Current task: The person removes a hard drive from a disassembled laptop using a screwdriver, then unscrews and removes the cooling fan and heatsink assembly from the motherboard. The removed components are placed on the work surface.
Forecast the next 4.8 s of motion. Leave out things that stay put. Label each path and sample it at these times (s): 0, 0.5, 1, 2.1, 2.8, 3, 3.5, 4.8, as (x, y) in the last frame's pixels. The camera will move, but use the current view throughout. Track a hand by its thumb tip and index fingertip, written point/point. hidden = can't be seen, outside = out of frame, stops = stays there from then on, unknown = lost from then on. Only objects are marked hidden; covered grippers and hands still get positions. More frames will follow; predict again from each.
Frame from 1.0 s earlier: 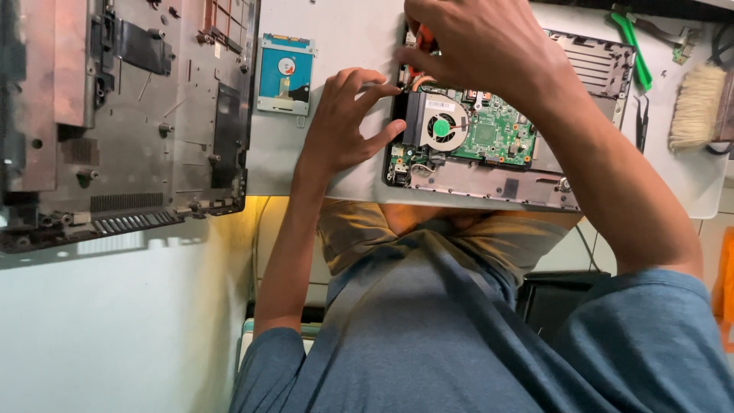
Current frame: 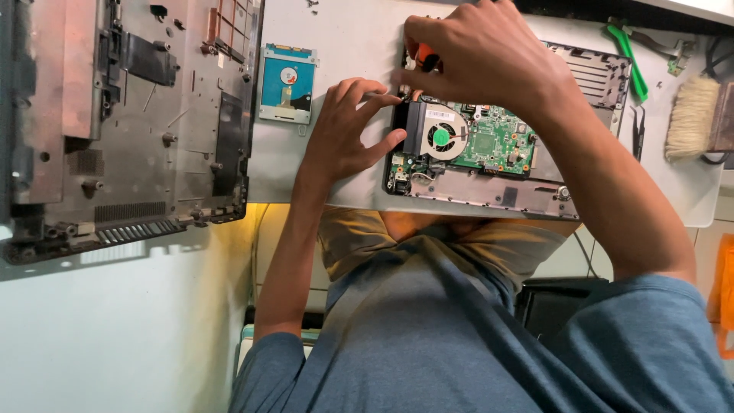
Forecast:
orange and black screwdriver: (424, 57) (426, 54) (477, 50) (431, 69) (419, 73) (432, 61) (470, 63) hidden
left hand: (402, 132)/(396, 105) (401, 133)/(395, 106) (400, 135)/(393, 108) (398, 134)/(394, 108) (400, 134)/(394, 107) (400, 135)/(394, 107) (399, 136)/(392, 109) (386, 150)/(384, 125)
right hand: (401, 77)/(423, 49) (406, 69)/(429, 45) (480, 62)/(477, 43) (430, 75)/(428, 63) (410, 79)/(412, 62) (415, 71)/(440, 63) (461, 66)/(474, 49) (678, 129)/(672, 122)

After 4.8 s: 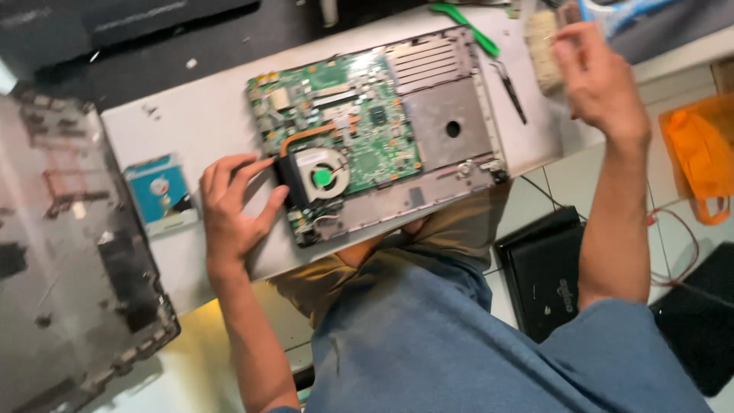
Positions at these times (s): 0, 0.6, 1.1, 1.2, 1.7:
left hand: (281, 185)/(269, 163) (280, 196)/(272, 175) (288, 189)/(274, 163) (298, 198)/(270, 155) (336, 198)/(297, 117)
right hand: (560, 51)/(556, 44) (522, 53)/(537, 58) (531, 46)/(555, 32) (535, 49)/(555, 38) (522, 74)/(536, 74)

